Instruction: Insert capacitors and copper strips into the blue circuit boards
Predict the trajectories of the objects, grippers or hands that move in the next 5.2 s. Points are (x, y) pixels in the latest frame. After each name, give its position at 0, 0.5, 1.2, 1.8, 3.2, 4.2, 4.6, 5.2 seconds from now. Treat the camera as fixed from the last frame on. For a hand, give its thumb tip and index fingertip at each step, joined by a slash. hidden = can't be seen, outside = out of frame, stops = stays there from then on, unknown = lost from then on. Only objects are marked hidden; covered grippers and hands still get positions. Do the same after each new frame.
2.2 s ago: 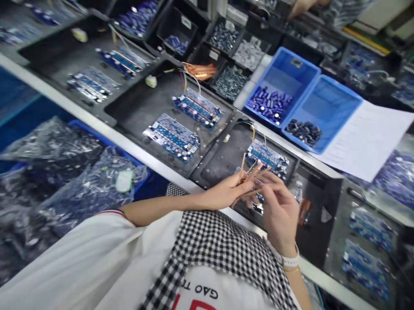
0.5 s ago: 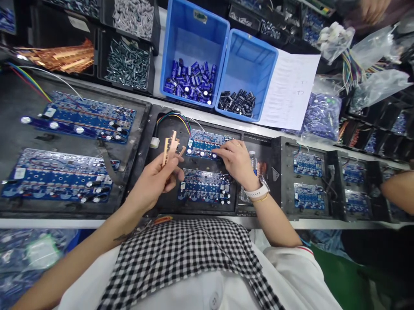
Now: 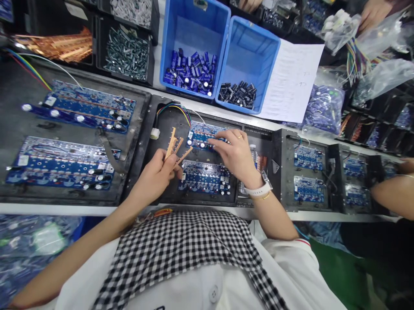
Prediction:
bunch of copper strips: (175, 148) (177, 154) (164, 151) (170, 154) (264, 160) (160, 120) (221, 131) (202, 94)
black tray with two blue circuit boards: (307, 174) (307, 174) (307, 174) (307, 174) (281, 171) (190, 159) stops
left hand: (180, 155)/(175, 162) (176, 162)/(175, 171) (173, 162)/(175, 157) (167, 165)/(175, 169) (264, 167)/(247, 163) (154, 138)/(147, 144) (217, 138)/(210, 149) (194, 101)/(190, 109)
right hand: (215, 147)/(205, 145) (216, 176)/(207, 175) (217, 186)/(206, 185) (212, 190)/(201, 191) (329, 183)/(323, 175) (244, 172)/(250, 158) (223, 139)/(221, 141) (235, 128)/(222, 130)

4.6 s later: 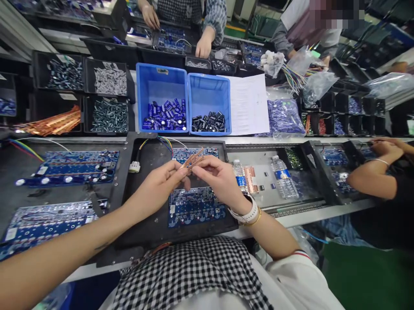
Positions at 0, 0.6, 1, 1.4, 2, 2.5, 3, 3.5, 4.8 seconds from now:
bunch of copper strips: (191, 162) (171, 136) (169, 146) (176, 148) (169, 152) (190, 156) (195, 158) (181, 163) (60, 99)
left hand: (188, 169)/(186, 179) (164, 143)/(164, 149) (168, 154)/(164, 158) (177, 156)/(177, 161) (168, 158)/(164, 167) (188, 167)/(184, 171) (196, 170)/(189, 174) (178, 172)/(175, 178) (96, 120)/(69, 115)
right hand: (192, 169)/(192, 170) (209, 153)/(199, 158) (206, 154)/(199, 160) (203, 160)/(195, 165) (202, 163)/(194, 167) (197, 164)/(193, 159) (212, 175)/(205, 175) (210, 202)/(197, 204) (225, 209)/(224, 213)

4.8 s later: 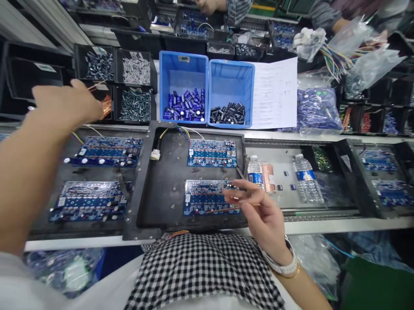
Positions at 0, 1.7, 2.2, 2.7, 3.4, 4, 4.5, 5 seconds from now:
right hand: (243, 205)/(243, 209) (242, 153)/(234, 151) (242, 144)/(236, 143) (208, 143)/(206, 144) (233, 124)/(227, 122) (239, 142)/(235, 145) (238, 142)/(235, 145) (239, 141)/(238, 138)

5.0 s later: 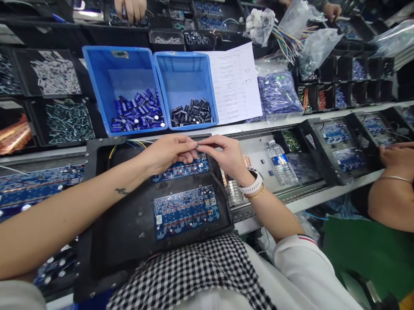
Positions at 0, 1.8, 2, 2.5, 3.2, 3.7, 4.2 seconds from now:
handful of black capacitors: hidden (183, 89) (185, 90) (191, 189) (188, 204) (183, 198) (183, 195)
left hand: (200, 146)/(196, 152) (181, 80)/(193, 85) (188, 82)/(199, 80) (199, 167)/(202, 185) (198, 188)/(203, 188) (193, 181)/(190, 186) (189, 178)/(193, 181)
right hand: (201, 147)/(200, 143) (222, 191)/(214, 191) (220, 192)/(213, 193) (203, 188)/(196, 166) (200, 158)/(196, 160) (206, 158)/(195, 163) (197, 164)/(192, 166)

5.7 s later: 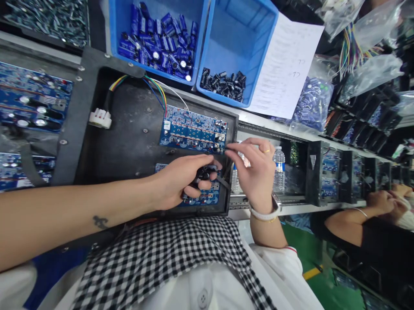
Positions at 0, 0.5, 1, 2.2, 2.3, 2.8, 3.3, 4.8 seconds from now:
handful of black capacitors: (204, 175) (204, 178) (203, 183) (186, 213) (189, 215) (187, 248) (186, 250) (193, 250)
left hand: (215, 159)/(219, 168) (218, 166)/(221, 171) (221, 169)/(222, 178) (200, 194)/(200, 202) (203, 195)/(203, 207) (210, 230)/(217, 238) (209, 224)/(207, 235) (207, 227)/(217, 229)
right hand: (229, 154)/(224, 150) (227, 143)/(222, 142) (233, 159)/(231, 157) (226, 158)/(225, 156) (217, 185)/(213, 174) (220, 199)/(210, 196) (223, 200)/(209, 194) (216, 209)/(210, 203)

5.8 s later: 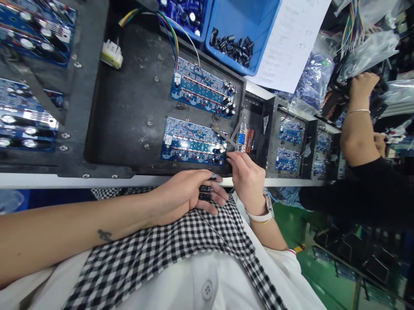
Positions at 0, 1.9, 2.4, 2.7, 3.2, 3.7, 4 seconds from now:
handful of blue capacitors: hidden hidden (194, 81) (196, 150) (188, 163) (157, 140) (155, 126)
right hand: (235, 162)/(226, 155) (233, 167)/(230, 163) (232, 166)/(231, 163) (229, 167)/(226, 164) (229, 152)/(218, 138) (213, 101)/(207, 100) (212, 100)/(208, 101)

